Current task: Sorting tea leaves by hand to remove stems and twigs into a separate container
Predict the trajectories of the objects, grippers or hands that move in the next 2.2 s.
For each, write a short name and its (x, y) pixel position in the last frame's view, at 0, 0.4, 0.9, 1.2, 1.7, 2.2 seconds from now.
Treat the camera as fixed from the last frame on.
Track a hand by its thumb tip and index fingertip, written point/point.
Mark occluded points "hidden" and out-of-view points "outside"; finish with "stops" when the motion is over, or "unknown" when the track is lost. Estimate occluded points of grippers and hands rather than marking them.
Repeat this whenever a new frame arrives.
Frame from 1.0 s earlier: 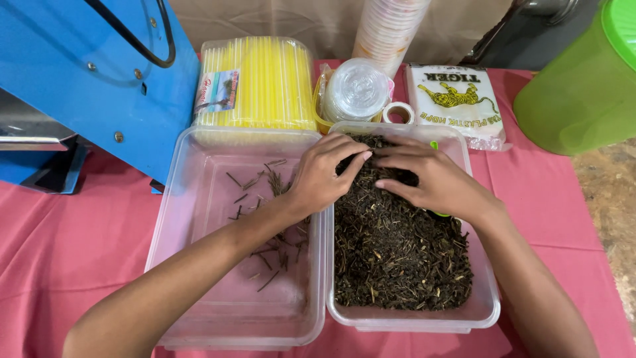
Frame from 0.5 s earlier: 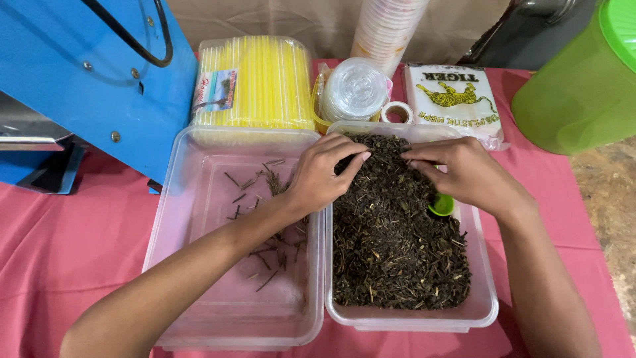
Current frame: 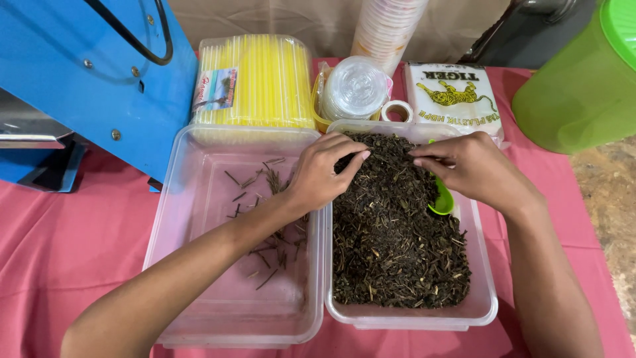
right hand: (420, 167)/(408, 154) (433, 167)/(406, 152) (440, 175)/(427, 162) (430, 174)/(429, 172) (410, 167)/(408, 155) (397, 173)/(389, 166)

